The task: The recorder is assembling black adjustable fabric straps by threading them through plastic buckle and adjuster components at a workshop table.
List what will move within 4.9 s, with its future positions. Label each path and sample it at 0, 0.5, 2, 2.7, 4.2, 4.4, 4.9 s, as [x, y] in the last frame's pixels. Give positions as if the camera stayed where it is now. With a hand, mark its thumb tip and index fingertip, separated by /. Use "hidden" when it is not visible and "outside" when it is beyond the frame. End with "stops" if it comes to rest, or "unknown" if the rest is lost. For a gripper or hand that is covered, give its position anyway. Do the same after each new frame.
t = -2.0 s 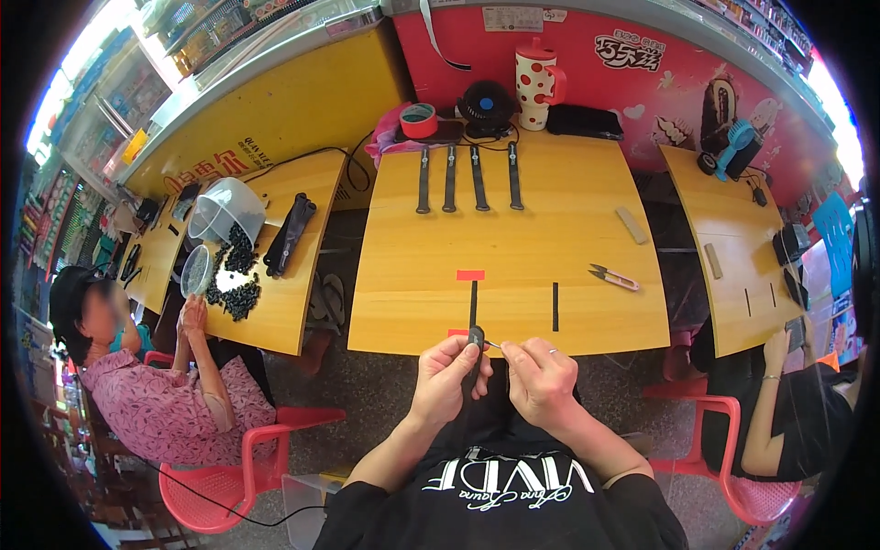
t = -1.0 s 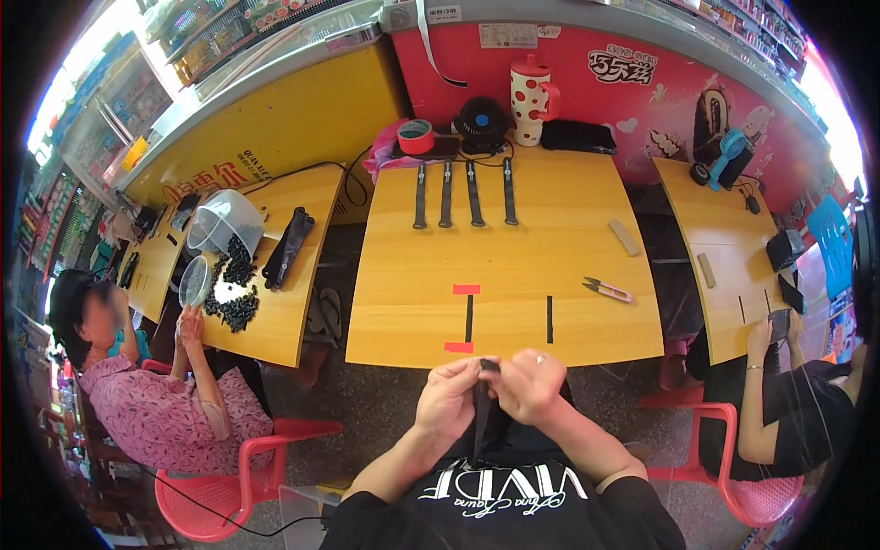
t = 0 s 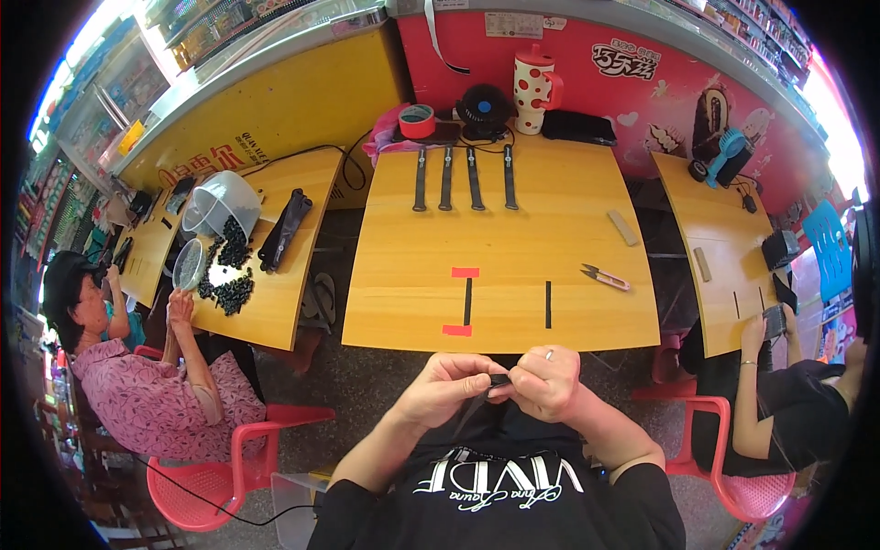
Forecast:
grey-black sleeved bundle of straps: [474, 403] [477, 393] [344, 253] [336, 257] [374, 282] stops
black fabric strap: hidden hidden [410, 306] [374, 377] [562, 180] [545, 168] [537, 181]
left hand: [483, 370]/[502, 370] [480, 353]/[490, 364] [320, 194]/[344, 199] [302, 213]/[318, 217] [561, 202]/[553, 188] [553, 197]/[546, 182] [544, 215]/[539, 210]
right hand: [495, 389]/[523, 385] [495, 385]/[516, 384] [430, 355]/[431, 295] [443, 441]/[417, 446] [562, 141]/[562, 144] [538, 139]/[539, 141] [534, 148]/[533, 142]

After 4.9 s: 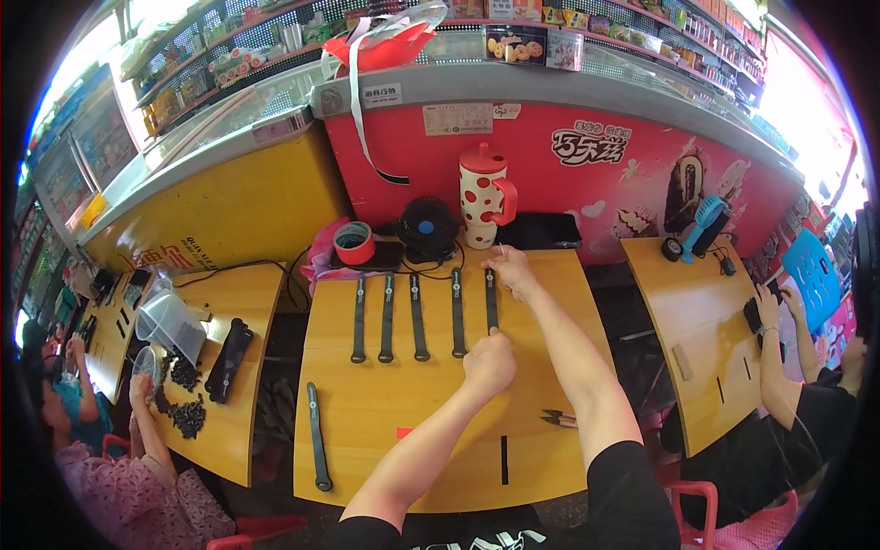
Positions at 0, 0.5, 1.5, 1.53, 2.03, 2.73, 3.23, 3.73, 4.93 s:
grey-black sleeved bundle of straps: [318, 437] [318, 437] [394, 505] [398, 507] [412, 517] [417, 518] [417, 515] [423, 513] [438, 508]
small thin metal pick tool: hidden hidden [414, 512] [418, 512] [438, 507] [442, 508] [443, 517] [445, 518] hidden
left hand: [501, 348]/[495, 340] [459, 367]/[453, 363] [381, 496]/[412, 498] [386, 497]/[418, 498] [404, 506]/[439, 501] [409, 506]/[444, 503] [415, 509]/[440, 512] [427, 517]/[439, 519] [436, 513]/[440, 521]
right hand: [488, 261]/[488, 252] [521, 295]/[521, 284] [438, 523]/[429, 516] [440, 523]/[432, 516] [470, 523]/[451, 512] [474, 524]/[456, 513] [470, 533]/[459, 518] [474, 528]/[462, 517] [452, 516]/[451, 520]

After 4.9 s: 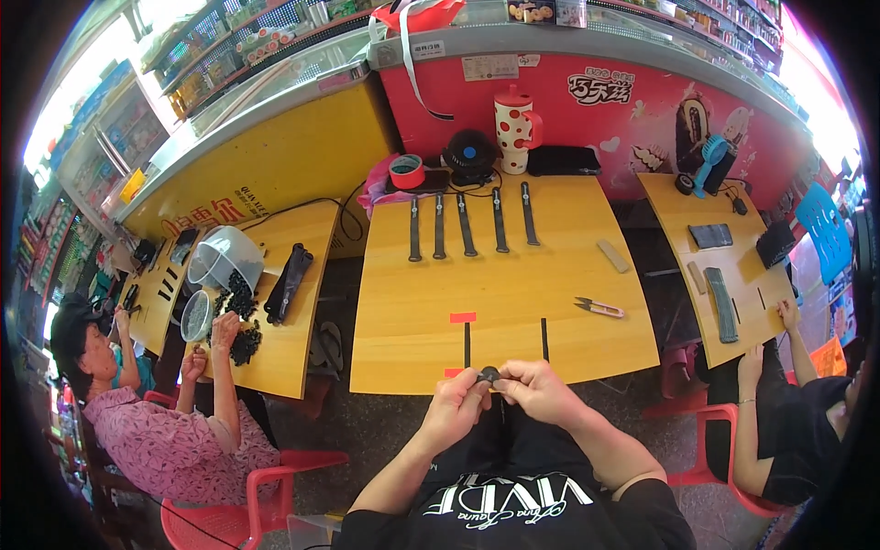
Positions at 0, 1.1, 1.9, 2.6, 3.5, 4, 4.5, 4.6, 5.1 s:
grey-black sleeved bundle of straps: [485, 384] [479, 386] [483, 392] [484, 390] [472, 422] [480, 423] [479, 431] stops
small thin metal pick tool: hidden [506, 376] [517, 381] [511, 382] hidden hidden [505, 400] [504, 401] hidden
left hand: [485, 383]/[488, 393] [484, 382]/[496, 382] [492, 389]/[500, 391] [491, 387]/[499, 391] [478, 380]/[496, 388] [474, 385]/[498, 386] [480, 399]/[499, 398] [485, 401]/[503, 400] [476, 395]/[495, 405]
right hand: [499, 385]/[498, 388] [504, 382]/[516, 381] [498, 394]/[536, 388] [504, 384]/[538, 386] [493, 400]/[522, 395] [498, 404]/[527, 401] [496, 416]/[523, 400] [494, 416]/[523, 399] [489, 430]/[515, 416]

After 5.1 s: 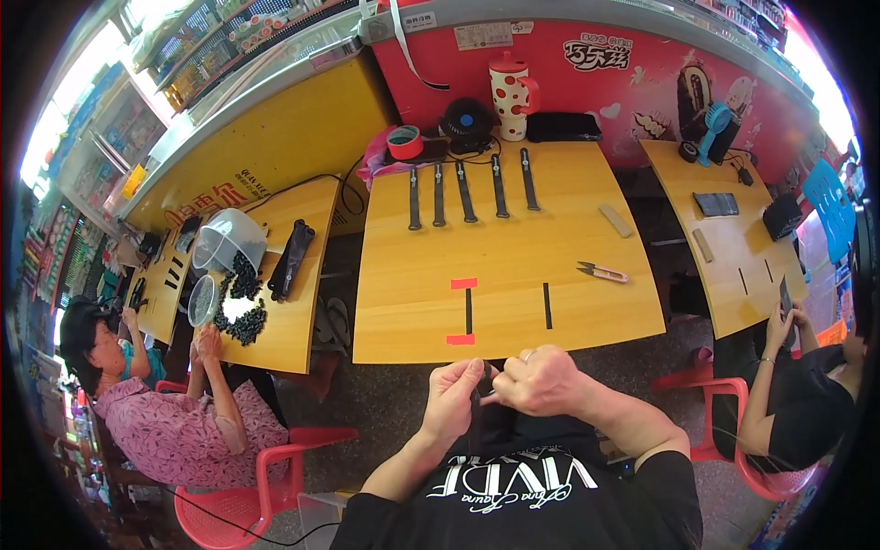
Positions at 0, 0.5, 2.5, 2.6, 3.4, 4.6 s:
grey-black sleeved bundle of straps: [478, 403] [355, 311] [377, 307] stops
black fabric strap: hidden [416, 463] hidden hidden [706, 319] [484, 300]
left hand: [478, 362]/[497, 372] [312, 274]/[327, 275] [591, 353]/[602, 329] [593, 355]/[603, 331] [632, 361]/[638, 351] [506, 328]/[522, 354]
right hand: [492, 398]/[518, 383] [517, 492]/[554, 459] [587, 413]/[589, 407] [589, 414]/[590, 408] [677, 369]/[682, 363] [523, 316]/[503, 310]

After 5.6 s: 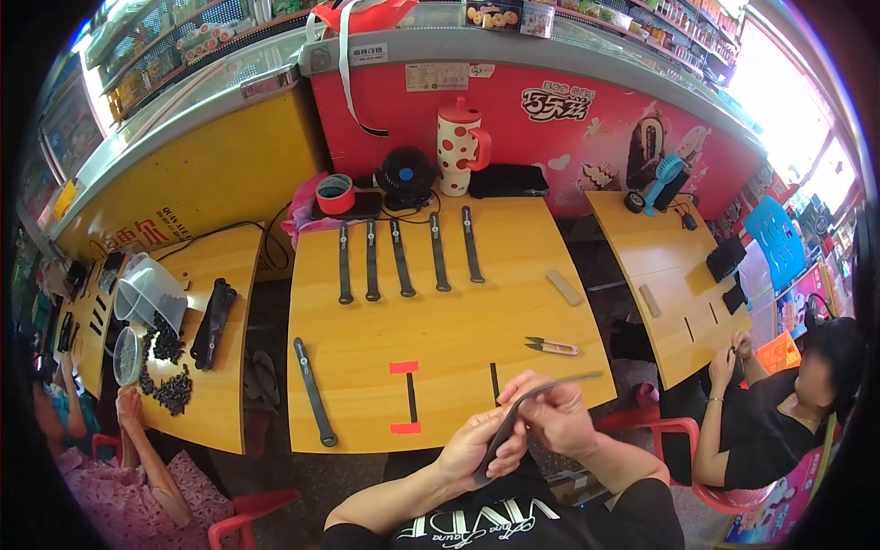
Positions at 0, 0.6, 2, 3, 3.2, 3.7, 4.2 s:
grey-black sleeved bundle of straps: [314, 392] [314, 392] [417, 456] [442, 456] [444, 456] [441, 456] [447, 452]
black fabric strap: [517, 404] [508, 235] [500, 240] stops
small thin metal pick tool: hidden hidden [441, 440] [468, 432] [469, 433] [468, 437] [469, 446]
left hand: [505, 408]/[520, 433] [379, 408]/[385, 414] [422, 438]/[438, 418] [447, 438]/[464, 419] [448, 438]/[464, 420] [445, 436]/[463, 430] [454, 445]/[461, 449]
right hand: [527, 395]/[518, 398] [503, 230]/[504, 215] [463, 446]/[452, 438] [488, 447]/[480, 435] [489, 447]/[481, 435] [488, 451]/[479, 439] [490, 457]/[481, 445]

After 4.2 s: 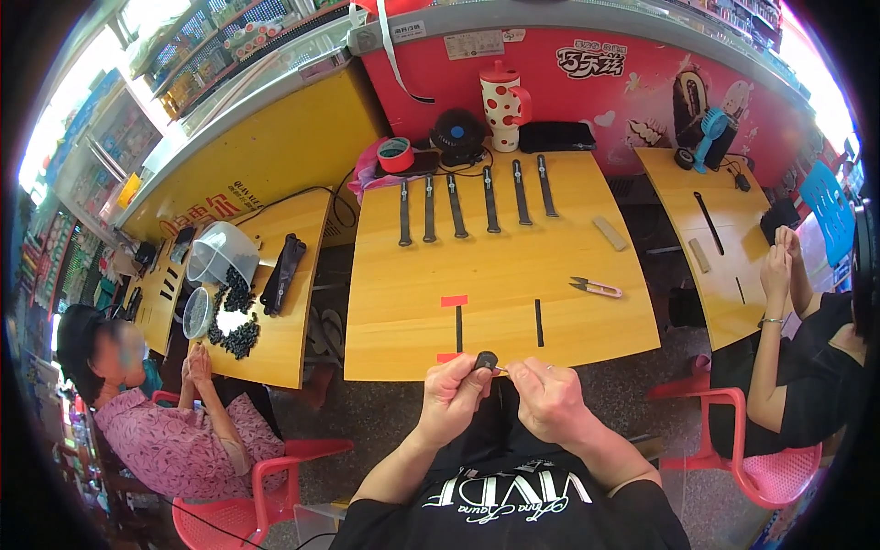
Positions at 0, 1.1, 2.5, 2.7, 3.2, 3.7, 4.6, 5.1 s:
grey-black sleeved bundle of straps: [483, 377] [499, 400] [490, 386] [488, 385] [493, 387] [484, 415] [475, 434] [489, 431]
left hand: [488, 367]/[495, 373] [496, 402]/[501, 404] [486, 388]/[493, 382] [485, 388]/[491, 382] [491, 391]/[498, 381] [486, 382]/[498, 386] [477, 393]/[488, 393] [486, 397]/[502, 389]
right hand: [523, 386]/[513, 369] [512, 402]/[519, 385] [512, 388]/[518, 385] [515, 391]/[523, 388] [500, 392]/[524, 391] [499, 397]/[518, 391] [494, 412]/[510, 410] [505, 401]/[525, 402]

